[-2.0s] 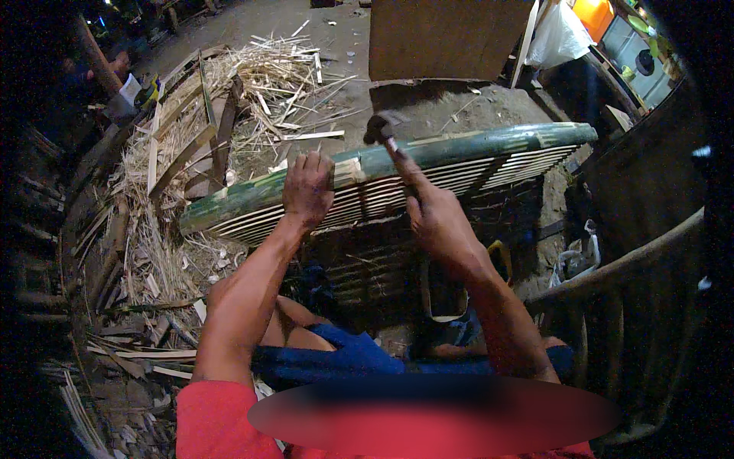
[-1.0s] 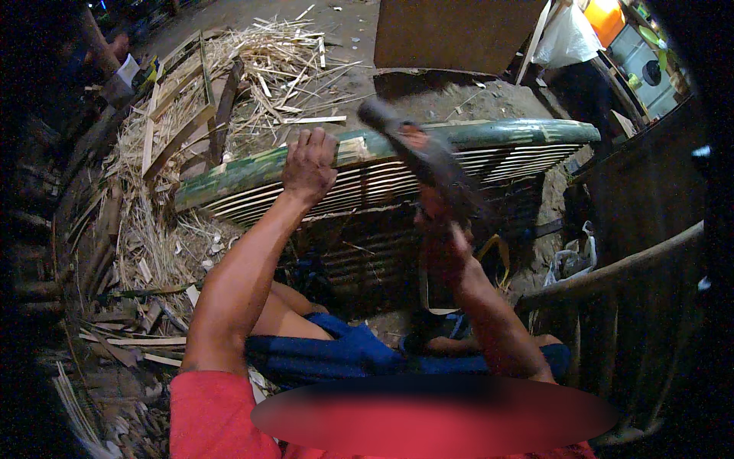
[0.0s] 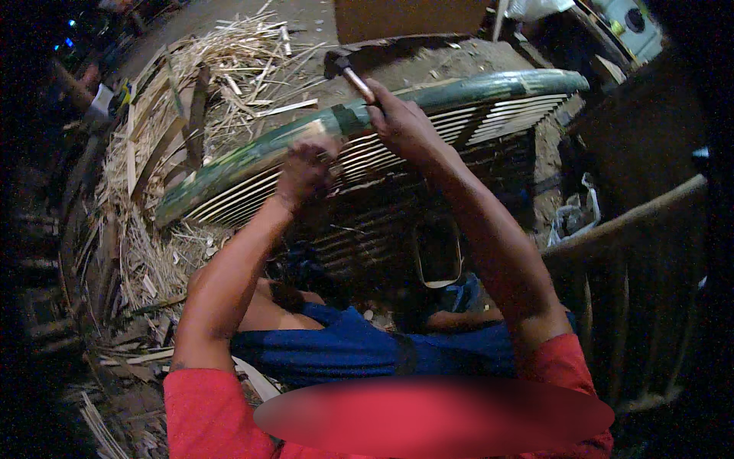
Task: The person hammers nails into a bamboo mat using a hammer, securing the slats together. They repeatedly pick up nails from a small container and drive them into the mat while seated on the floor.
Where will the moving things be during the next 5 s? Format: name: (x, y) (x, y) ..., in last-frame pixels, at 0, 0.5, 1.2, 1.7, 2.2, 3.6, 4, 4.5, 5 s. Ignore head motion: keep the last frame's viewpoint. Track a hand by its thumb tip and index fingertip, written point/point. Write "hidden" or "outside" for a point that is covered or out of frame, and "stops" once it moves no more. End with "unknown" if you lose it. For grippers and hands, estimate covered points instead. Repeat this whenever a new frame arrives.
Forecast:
claw hammer: (360, 87) (357, 92) (368, 85) (276, 136) (269, 128) (138, 186) (148, 202) (234, 166) (214, 164)
slatted bamboo mat panel: (369, 147) (406, 139) (344, 151) (272, 182) (258, 178) (270, 183) (267, 187) (263, 186) (271, 182)
left hand: (329, 176)/(340, 157) (463, 271)/(468, 268) (376, 231)/(386, 221) (155, 211)/(153, 207) (168, 200)/(167, 200) (172, 206)/(170, 199) (169, 204)/(167, 197) (200, 215)/(195, 195) (207, 188)/(202, 169)
right hand: (372, 112)/(370, 90) (367, 120)/(375, 109) (368, 114)/(378, 98) (293, 154)/(286, 138) (287, 146)/(281, 130) (180, 232)/(142, 202) (192, 223)/(148, 196) (274, 205)/(235, 168) (254, 202)/(219, 164)

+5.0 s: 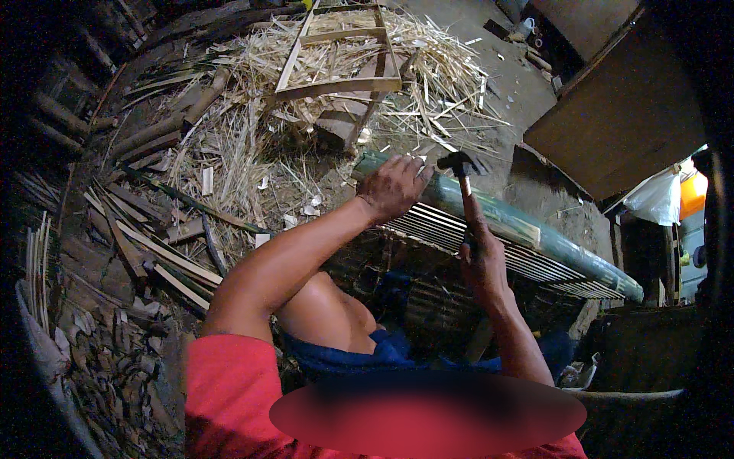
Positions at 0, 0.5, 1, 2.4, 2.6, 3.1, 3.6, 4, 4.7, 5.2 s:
claw hammer: (466, 187) (395, 147) (420, 143) (394, 160) (454, 226) hidden hidden hidden (447, 302) (447, 302)
slatted bamboo mat panel: (487, 241) (495, 243) (493, 242) (486, 239) (489, 241) (517, 257) (517, 272) (556, 228) (591, 180) (448, 183)
left hand: (418, 186)/(427, 167) (416, 186)/(421, 171) (415, 190)/(424, 173) (416, 187)/(428, 161) (408, 186)/(425, 160) (524, 252)/(547, 239) (542, 275)/(573, 252) (599, 223)/(620, 197) (481, 68)/(483, 45) (415, 200)/(410, 191)
right hand: (472, 247)/(473, 194) (434, 215)/(414, 162) (426, 218)/(423, 176) (418, 217)/(415, 168) (456, 258)/(460, 236) (449, 309)/(456, 308) (435, 287)/(439, 285) (491, 249)/(487, 245) (655, 243)/(644, 232) (560, 211)/(581, 190)

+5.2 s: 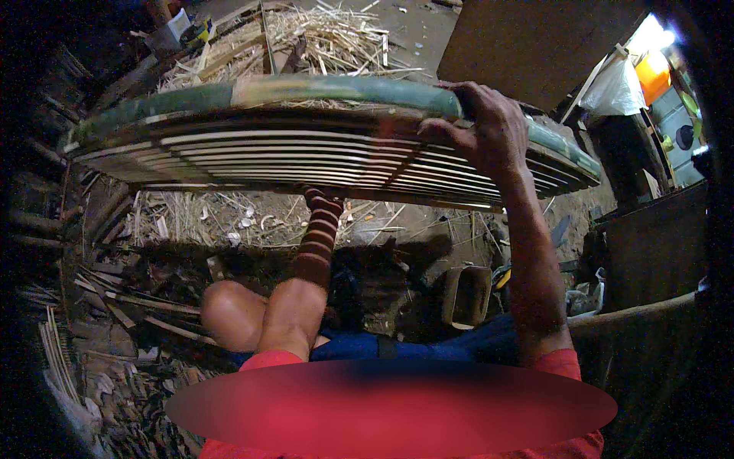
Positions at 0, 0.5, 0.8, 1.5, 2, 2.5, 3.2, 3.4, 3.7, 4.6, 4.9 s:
slatted bamboo mat panel: (333, 149) (349, 189) (338, 194) (286, 200) (286, 191) (306, 171) (347, 183) (375, 193) (422, 203) (454, 211) (468, 206)
long green bamboo strip: hidden hidden hidden (250, 349) (219, 348) (177, 265) (315, 147) (361, 159) (393, 177) (427, 179) (448, 177)
left hand: (331, 177)/(326, 171) (350, 216)/(343, 216) (357, 233)/(346, 227) (253, 331)/(238, 328) (233, 371)/(230, 365) (171, 259)/(164, 238) (323, 161)/(336, 116) (326, 173)/(356, 135) (328, 194)/(364, 158) (460, 293)/(463, 292) (443, 298)/(441, 295)
right hand: (429, 125)/(454, 92) (410, 171)/(432, 140) (410, 183)/(427, 154) (348, 164)/(319, 144) (357, 150)/(354, 117) (392, 139)/(390, 110) (473, 160)/(495, 139) (485, 181)/(509, 172) (548, 196)/(554, 204) (551, 185)/(551, 187) (549, 187)/(550, 190)

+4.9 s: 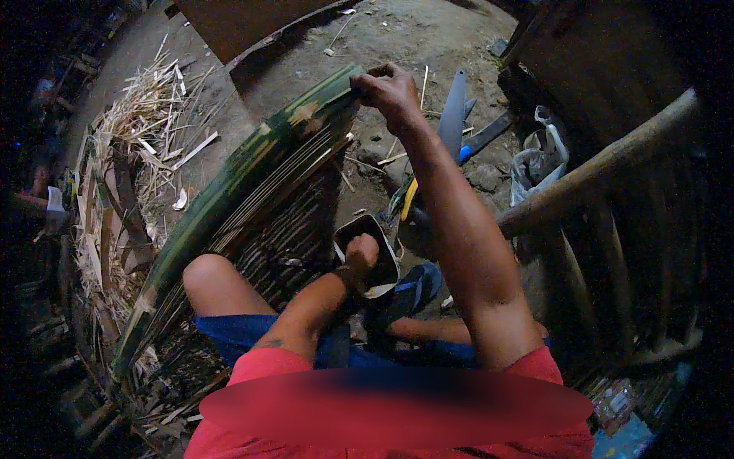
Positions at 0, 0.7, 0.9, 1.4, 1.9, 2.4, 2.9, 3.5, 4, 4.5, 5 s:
claw hammer: hidden hidden hidden hidden hidden (424, 105) (404, 83) (425, 68) (467, 99) (406, 80) (390, 104)
slatted bamboo mat panel: (266, 189) (269, 181) (275, 178) (278, 174) stops
long green bamboo strip: (218, 189) (209, 207) (203, 206) (212, 199) (211, 197) stops
left hand: (371, 255)/(369, 252) (308, 120)/(320, 108) (332, 64)/(340, 53) (342, 64)/(344, 58) (346, 72)/(346, 61) (344, 77)/(350, 61) (346, 81)/(352, 66) (365, 103)/(341, 54) (363, 106)/(338, 58) (365, 106)/(339, 64) (365, 105)/(340, 68)
right hand: (354, 79)/(366, 78) (356, 78)/(364, 80) (355, 75)/(362, 79) (294, 244)/(301, 244) (311, 290)/(312, 277) (425, 175)/(428, 163) (402, 131)/(409, 124) (422, 134)/(424, 129) (420, 133)/(422, 123) (399, 129)/(405, 130) (398, 128)/(407, 128)

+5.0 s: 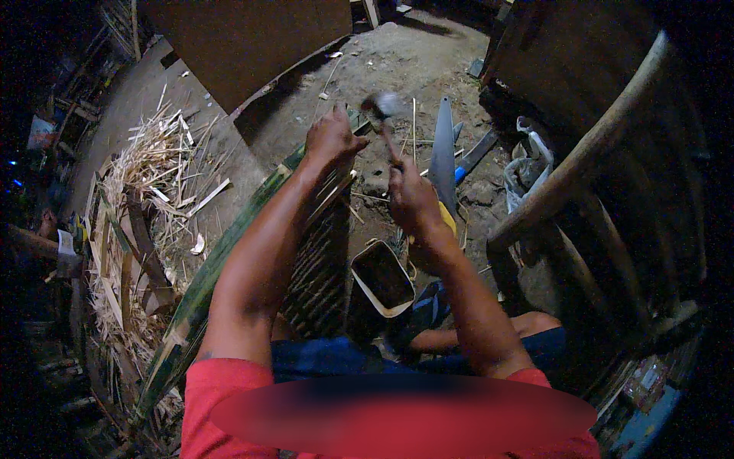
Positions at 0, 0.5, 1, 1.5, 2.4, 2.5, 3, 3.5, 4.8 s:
claw hammer: (389, 140) (389, 134) (226, 280) (209, 343) (228, 302) (263, 270) (420, 158) (403, 133) (380, 133)
slatted bamboo mat panel: (295, 215) (295, 216) (238, 295) (238, 295) (238, 295) (238, 295) (238, 295) (285, 221) (285, 227)
long green bamboo strip: (229, 236) (230, 237) (224, 258) (224, 258) (224, 258) (224, 258) (224, 258) (229, 234) (228, 246)
small metal nail: hidden hidden hidden hidden (239, 342) (258, 317) (308, 197) (347, 122) hidden
left hand: (366, 143)/(340, 112) (365, 142)/(342, 110) (228, 351)/(226, 346) (272, 355)/(269, 360) (222, 339)/(226, 333) (254, 317)/(258, 310) (325, 121)/(321, 113) (338, 126)/(342, 116) (340, 166)/(323, 122)
right hand: (398, 160)/(405, 159) (395, 166)/(401, 165) (259, 303)/(263, 292) (231, 357)/(231, 341) (251, 348)/(249, 335) (276, 323)/(278, 316) (413, 200)/(420, 202) (400, 183)/(413, 181) (385, 177)/(394, 174)

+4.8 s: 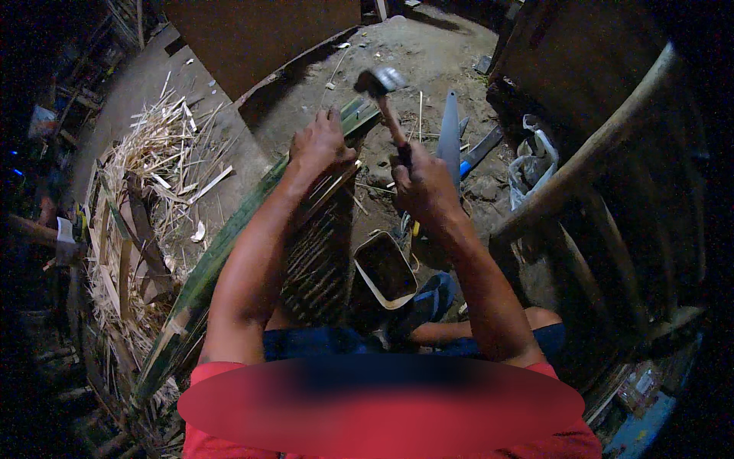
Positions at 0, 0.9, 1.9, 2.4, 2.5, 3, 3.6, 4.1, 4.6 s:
claw hammer: (390, 118) (410, 180) (409, 204) (301, 250) (280, 253) (209, 247) (218, 234) (217, 230) (210, 235)
slatted bamboo mat panel: (287, 212) (257, 245) (257, 245) (257, 245) (254, 246) (251, 245) stops
long green bamboo strip: (229, 229) (227, 242) (227, 242) (227, 242) (223, 253) (216, 250) (210, 246) stops
small metal nail: hidden hidden hidden hidden (210, 242) (202, 228) (208, 224) stops
left hand: (347, 151)/(331, 107) (360, 247)/(363, 244) (364, 262)/(376, 249) (206, 251)/(205, 242) (203, 246)/(203, 237) (192, 242)/(191, 231) (199, 247)/(191, 230) (196, 268)/(182, 236) (194, 262)/(182, 234)
right hand: (393, 162)/(403, 160) (406, 215)/(412, 218) (404, 239)/(409, 241) (323, 284)/(326, 271) (304, 290)/(305, 274) (247, 280)/(244, 263) (252, 268)/(258, 253) (246, 292)/(250, 281) (226, 279)/(227, 263)

